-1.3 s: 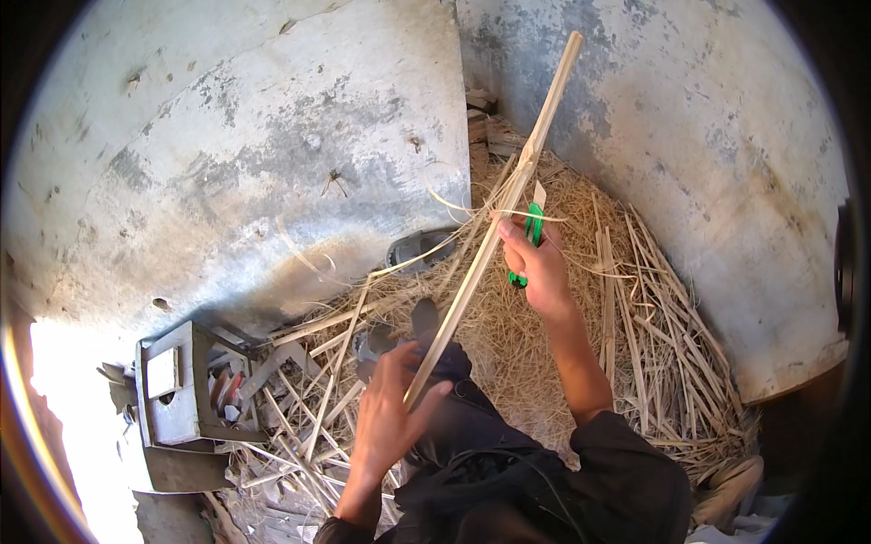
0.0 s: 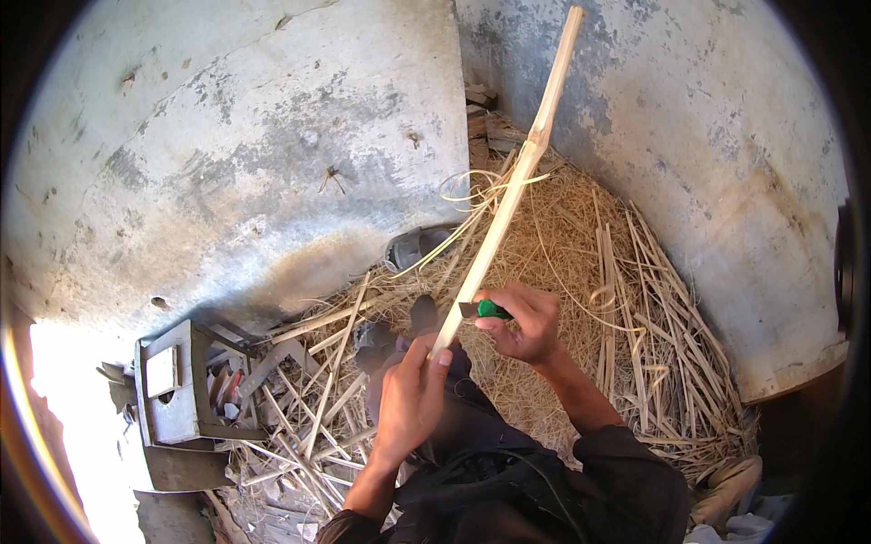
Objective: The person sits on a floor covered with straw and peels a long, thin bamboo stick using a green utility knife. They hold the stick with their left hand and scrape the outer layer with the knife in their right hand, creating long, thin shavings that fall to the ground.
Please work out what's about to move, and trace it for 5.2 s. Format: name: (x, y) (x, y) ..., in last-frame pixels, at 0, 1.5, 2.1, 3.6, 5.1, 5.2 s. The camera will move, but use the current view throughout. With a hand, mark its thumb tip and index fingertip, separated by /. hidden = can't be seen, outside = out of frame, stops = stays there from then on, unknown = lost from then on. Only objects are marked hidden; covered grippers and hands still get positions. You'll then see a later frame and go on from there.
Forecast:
long thin bamboo stick: (501, 224) (498, 229) (508, 247) (507, 253) (502, 255) (499, 253)
green utility knife: (490, 310) (490, 312) (526, 279) (531, 275) (528, 259) (521, 266)
left hand: (444, 351)/(448, 342) (433, 375)/(430, 365) (439, 390)/(439, 382) (452, 387)/(440, 362) (445, 396)/(438, 372) (449, 389)/(442, 367)
right hand: (470, 320)/(481, 296) (469, 323)/(473, 300) (507, 287)/(509, 269) (510, 279)/(513, 257) (517, 268)/(505, 258) (517, 269)/(498, 263)

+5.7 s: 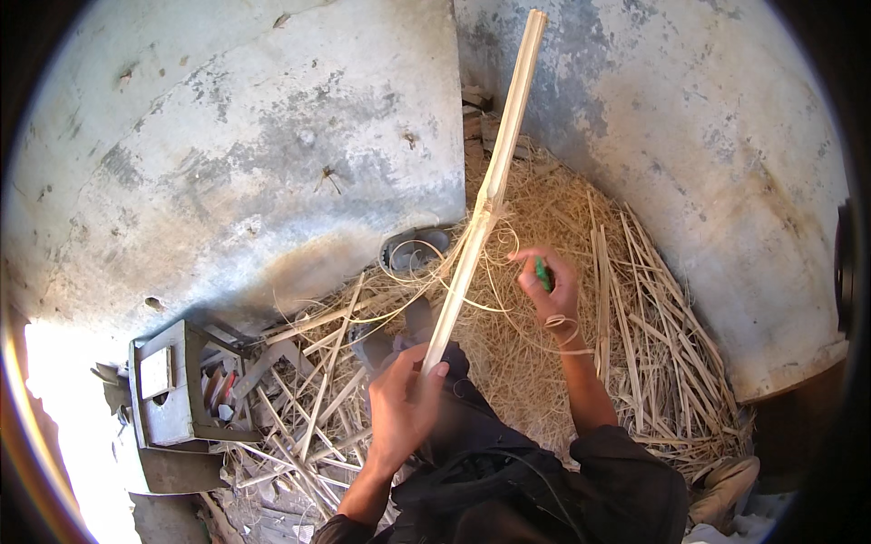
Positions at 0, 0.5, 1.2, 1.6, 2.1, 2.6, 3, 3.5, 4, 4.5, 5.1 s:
long thin bamboo stick: (476, 234) (490, 252) (438, 251) (475, 290) (449, 304) (467, 265) (478, 280) (479, 283) (484, 291) (479, 310) (469, 293)
green utility knife: (542, 273) (530, 270) (590, 244) (545, 243) (509, 277) (522, 295) (482, 326) (493, 324) (505, 322) (547, 276) (480, 332)
left hand: (439, 365)/(430, 346) (441, 365)/(432, 349) (397, 363)/(390, 351) (409, 372)/(402, 358) (415, 393)/(369, 350) (437, 339)/(437, 327) (435, 358)/(433, 330) (444, 352)/(434, 318) (450, 363)/(437, 331) (446, 376)/(433, 347) (432, 363)/(441, 344)
right hand: (519, 272)/(514, 252) (495, 270)/(490, 266) (589, 219)/(573, 208) (523, 227)/(498, 225) (466, 276)/(452, 275) (482, 308)/(483, 271) (462, 343)/(469, 309) (470, 340)/(476, 302) (482, 338)/(490, 297) (526, 282)/(533, 249) (464, 345)/(472, 319)

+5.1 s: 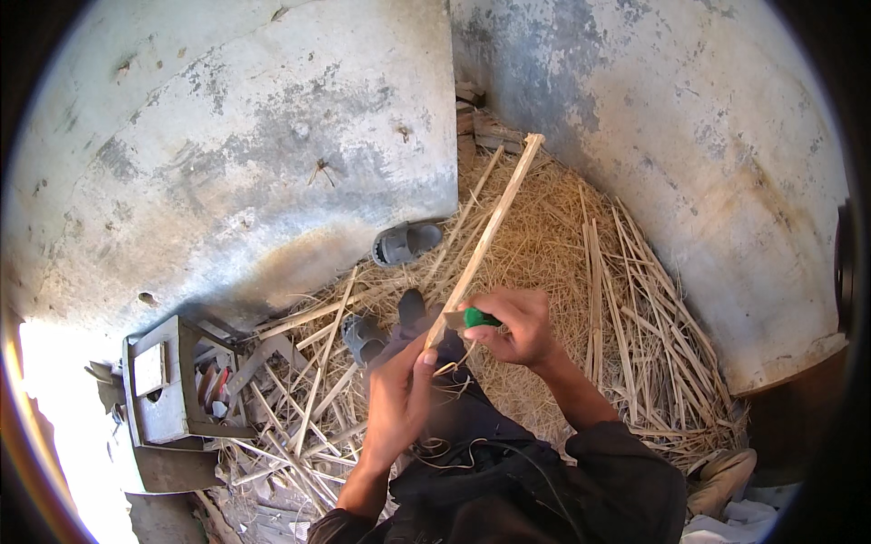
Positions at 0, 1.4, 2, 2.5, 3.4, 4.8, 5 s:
long thin bamboo stick: (465, 279) (467, 282) (467, 286) (463, 317) (457, 295) (453, 303) (453, 308)
green utility knife: (476, 318) (477, 317) (484, 306) (546, 237) (481, 302) (488, 299) (493, 298)
left hand: (429, 349)/(438, 330) (430, 357)/(432, 353) (427, 359)/(424, 351) (427, 375)/(426, 377) (421, 365)/(417, 361) (431, 366)/(421, 348) (432, 369)/(420, 350)
right hand: (461, 331)/(469, 305) (459, 330)/(470, 304) (472, 311)/(484, 289) (530, 236)/(530, 231) (464, 314)/(475, 283) (469, 313)/(483, 290) (474, 309)/(489, 286)

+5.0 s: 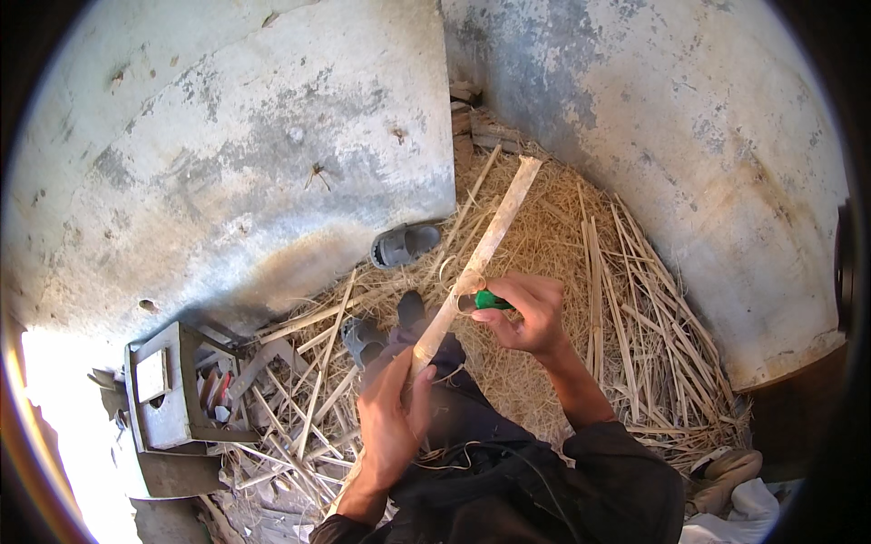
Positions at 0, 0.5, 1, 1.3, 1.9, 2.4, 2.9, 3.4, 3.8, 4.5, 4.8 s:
long thin bamboo stick: (448, 311) (459, 353) (406, 344) (416, 360) (393, 393) (392, 409) (352, 385) (346, 357) (419, 307) (400, 299) (402, 285)
green utility knife: (487, 301) (580, 191) (503, 364) (498, 383) hidden hidden hidden (593, 353) (596, 308) (420, 323) (421, 308)
left hand: (428, 373)/(415, 354) (425, 406)/(425, 395) (390, 401)/(415, 407) (401, 417)/(427, 422) (385, 450)/(416, 450) (379, 460)/(410, 456) (347, 439)/(379, 436) (344, 413)/(361, 426) (451, 367)/(418, 355) (424, 348)/(410, 351) (422, 331)/(403, 335)
right hand: (468, 313)/(483, 288) (577, 196)/(568, 202) (496, 370)/(495, 359) (494, 387)/(492, 378) (498, 388)/(493, 381) (516, 481)/(496, 473) (527, 380)/(522, 376) (598, 344)/(595, 335) (610, 304)/(608, 285) (565, 416)/(575, 393) (563, 451)/(571, 433)

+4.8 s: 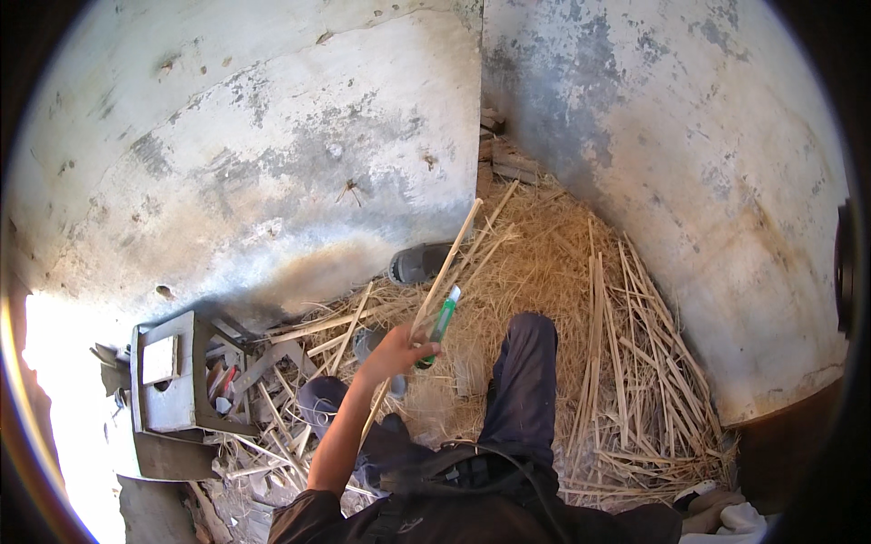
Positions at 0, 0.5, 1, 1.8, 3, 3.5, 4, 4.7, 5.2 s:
long thin bamboo stick: (426, 303) (442, 281) (441, 284) (447, 310) (463, 345) (499, 381) (486, 379) (460, 398) (447, 410)
green utility knife: (441, 325) (451, 304) (448, 311) (455, 335) (546, 366) (506, 417) (496, 414) (529, 366) (596, 310)
left hand: (440, 346)/(421, 348) (446, 327)/(429, 328) (443, 338)/(429, 335) (445, 369)/(427, 365) (440, 394)/(452, 415) (462, 433)/(461, 440) (456, 438)/(446, 434) (436, 448)/(427, 446) (421, 458)/(412, 460)
right hand: (553, 471)/(562, 455) (531, 394)/(542, 378) (537, 390)/(547, 377) (551, 460)/(559, 452) (537, 369)/(523, 353) (493, 430)/(496, 394) (488, 424)/(491, 392) (514, 372)/(519, 350) (587, 324)/(585, 308)

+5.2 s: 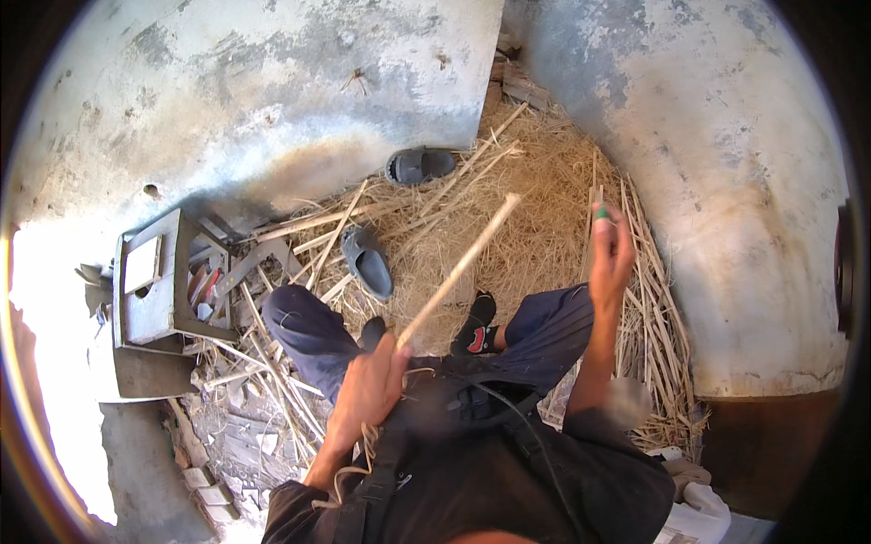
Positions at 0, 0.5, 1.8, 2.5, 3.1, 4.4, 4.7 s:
long thin bamboo stick: (438, 296) (463, 275) (450, 307) (452, 267) (447, 302) (473, 274) (475, 280)
green utility knife: (602, 212) (478, 303) (603, 219) (464, 304) (571, 222) (480, 296) (489, 292)
left hand: (407, 349)/(395, 353) (434, 333)/(416, 328) (416, 357)/(402, 354) (422, 330)/(405, 332) (420, 352)/(400, 354) (434, 339)/(429, 343) (435, 343)/(427, 348)
right hand: (592, 223)/(590, 210) (463, 315)/(471, 287) (585, 219)/(585, 212) (452, 316)/(461, 287) (555, 223)/(557, 216) (470, 306)/(481, 280) (487, 295)/(497, 272)

